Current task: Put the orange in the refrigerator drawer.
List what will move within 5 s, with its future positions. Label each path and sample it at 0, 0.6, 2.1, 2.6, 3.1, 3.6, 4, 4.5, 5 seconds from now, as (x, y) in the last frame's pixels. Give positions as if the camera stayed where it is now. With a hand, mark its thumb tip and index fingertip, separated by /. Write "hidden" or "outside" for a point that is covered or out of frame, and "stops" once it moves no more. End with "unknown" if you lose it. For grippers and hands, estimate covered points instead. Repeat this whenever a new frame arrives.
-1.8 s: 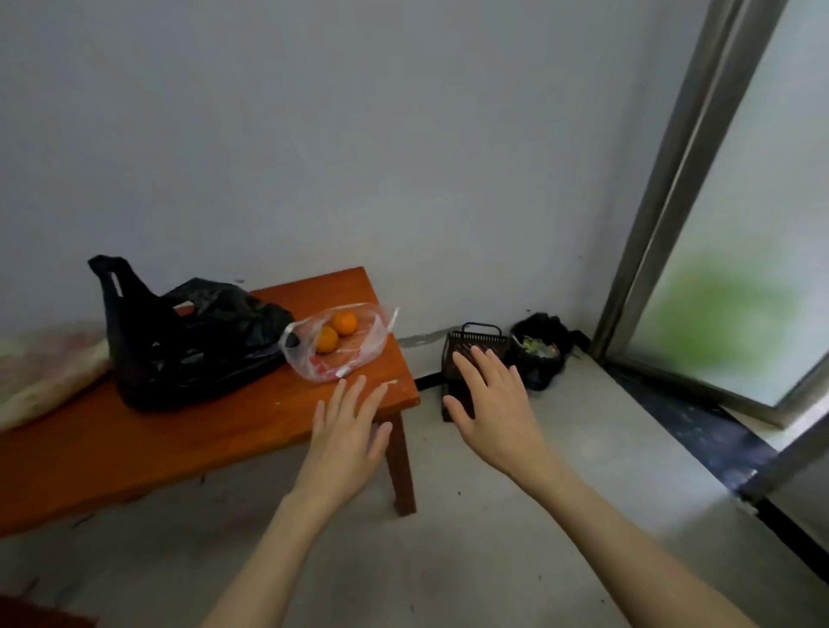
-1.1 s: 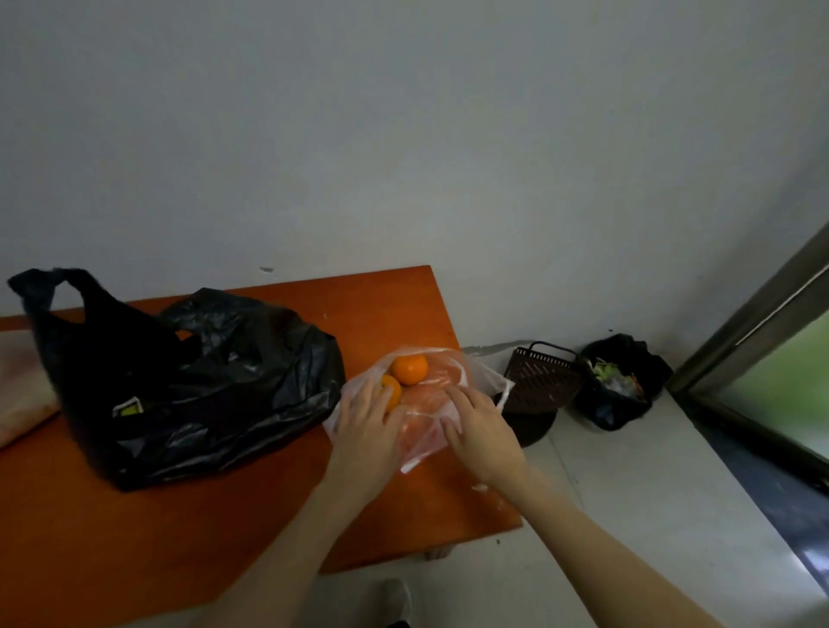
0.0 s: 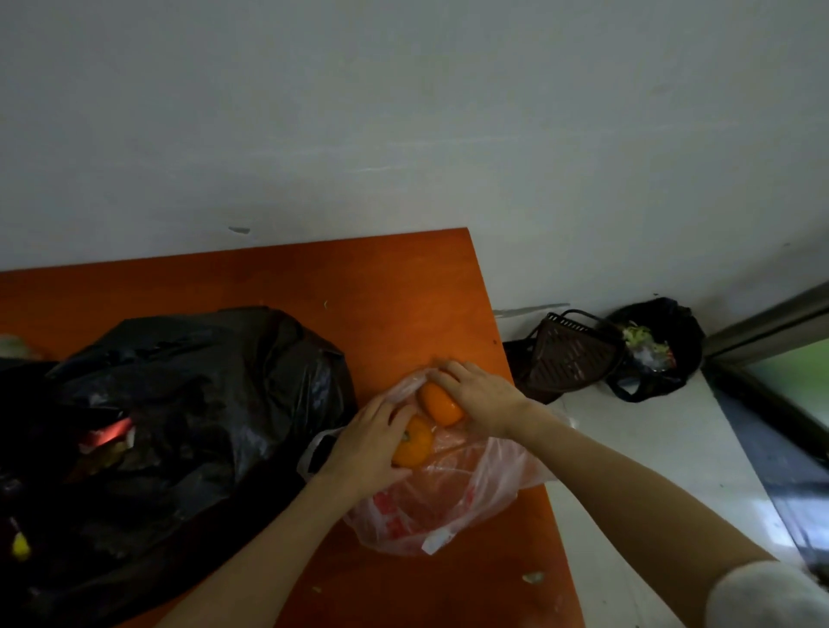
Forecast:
yellowish orange: (413, 442) (467, 375) hidden hidden hidden hidden hidden hidden hidden
deep-colored orange: (440, 403) (578, 353) hidden hidden hidden hidden hidden hidden hidden
left hand: (416, 463)/(418, 400) (501, 412)/(473, 336) unknown
right hand: (448, 423)/(425, 364) (560, 359)/(599, 318) unknown

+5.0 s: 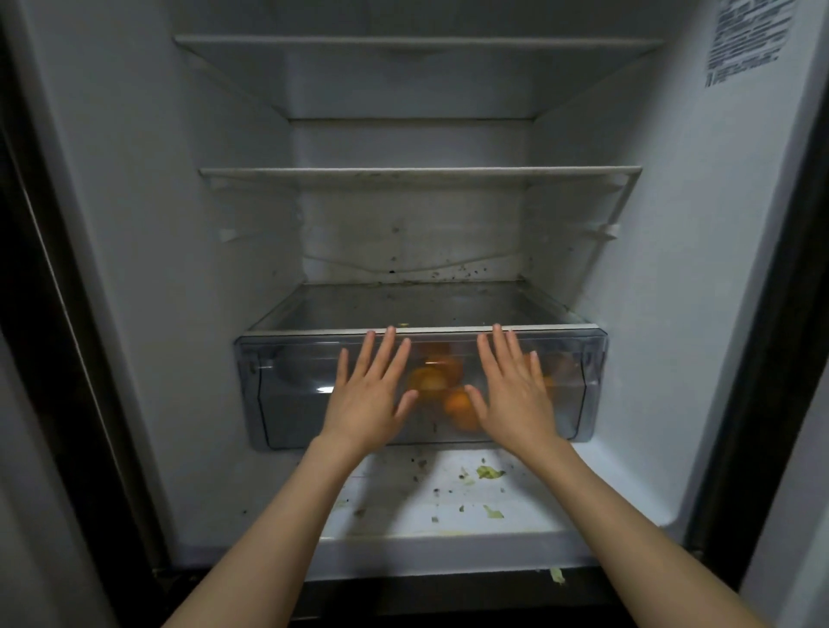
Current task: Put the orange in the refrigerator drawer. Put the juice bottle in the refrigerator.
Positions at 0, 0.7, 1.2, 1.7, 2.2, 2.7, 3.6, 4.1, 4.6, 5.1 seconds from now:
left hand: (417, 383)/(405, 330) outside unknown
right hand: (466, 377)/(481, 325) outside unknown

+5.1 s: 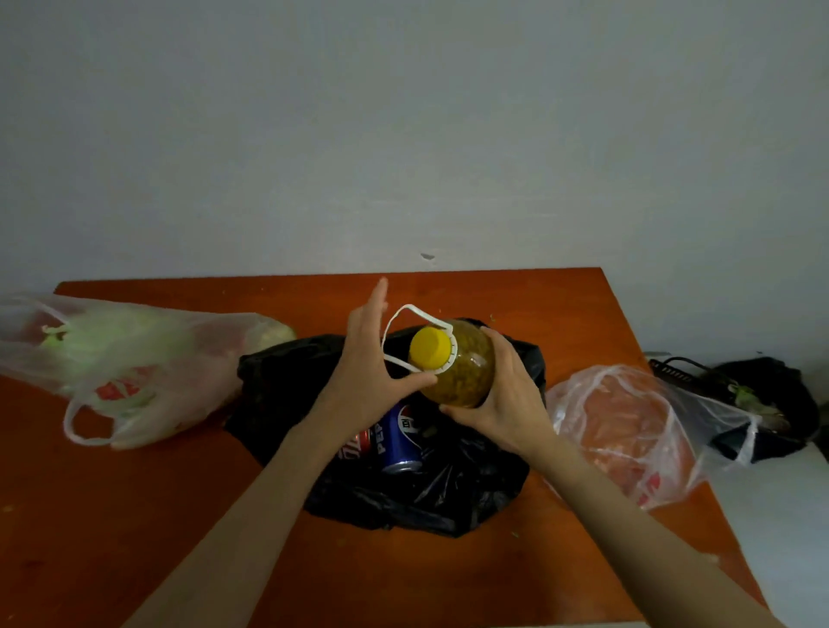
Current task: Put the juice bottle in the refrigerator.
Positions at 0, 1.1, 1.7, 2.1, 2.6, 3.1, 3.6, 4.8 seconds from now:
orange juice bottle: (456, 365) (519, 282) hidden hidden hidden hidden hidden hidden
left hand: (440, 376)/(396, 277) (538, 241)/(526, 168) unknown
right hand: (437, 410)/(478, 328) (506, 304)/(588, 230) unknown

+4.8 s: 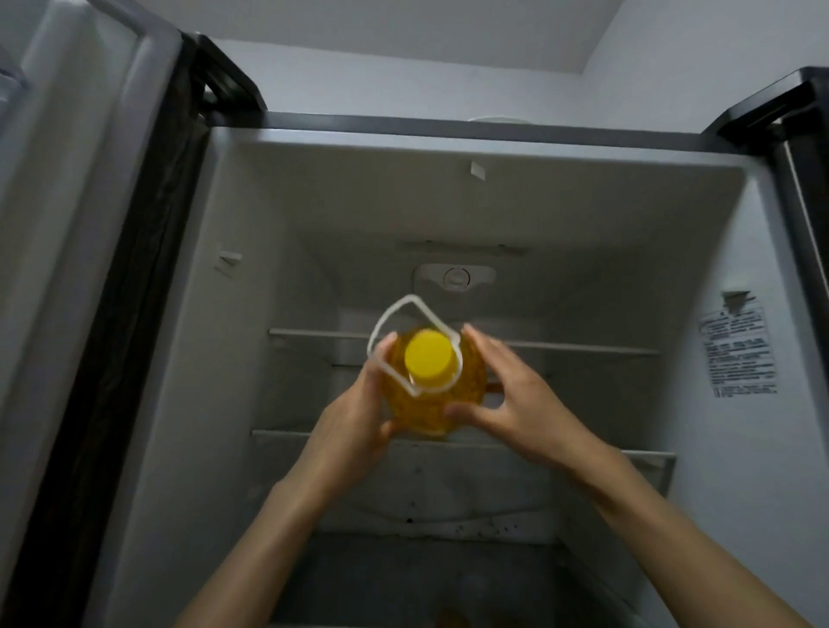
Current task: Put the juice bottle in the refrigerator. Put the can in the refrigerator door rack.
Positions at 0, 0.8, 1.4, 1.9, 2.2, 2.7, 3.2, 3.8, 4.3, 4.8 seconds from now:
orange juice bottle: (434, 381) (419, 394) stops
left hand: (414, 421)/(403, 334) (388, 415)/(395, 369) (410, 450)/(400, 386) outside unknown
right hand: (428, 411)/(460, 319) (420, 416)/(415, 349) (474, 434)/(471, 388) outside unknown

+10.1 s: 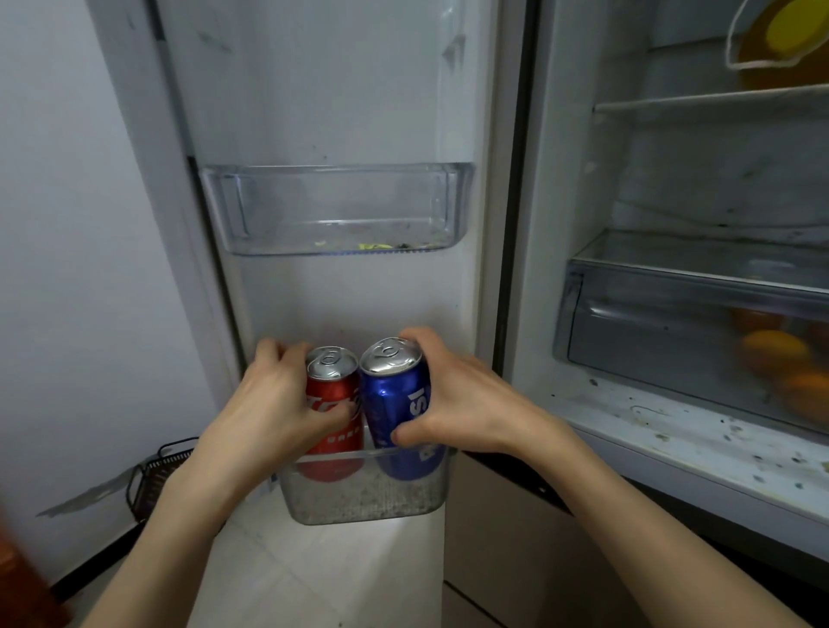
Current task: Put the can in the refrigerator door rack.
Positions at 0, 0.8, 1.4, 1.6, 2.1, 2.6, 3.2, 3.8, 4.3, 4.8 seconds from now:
blue Pepsi can: (400, 408) (404, 432) hidden hidden hidden hidden hidden hidden hidden hidden
left hand: (352, 398)/(330, 347) (338, 411)/(309, 353) outside unknown
right hand: (389, 435)/(388, 339) (383, 400)/(402, 326) outside unknown

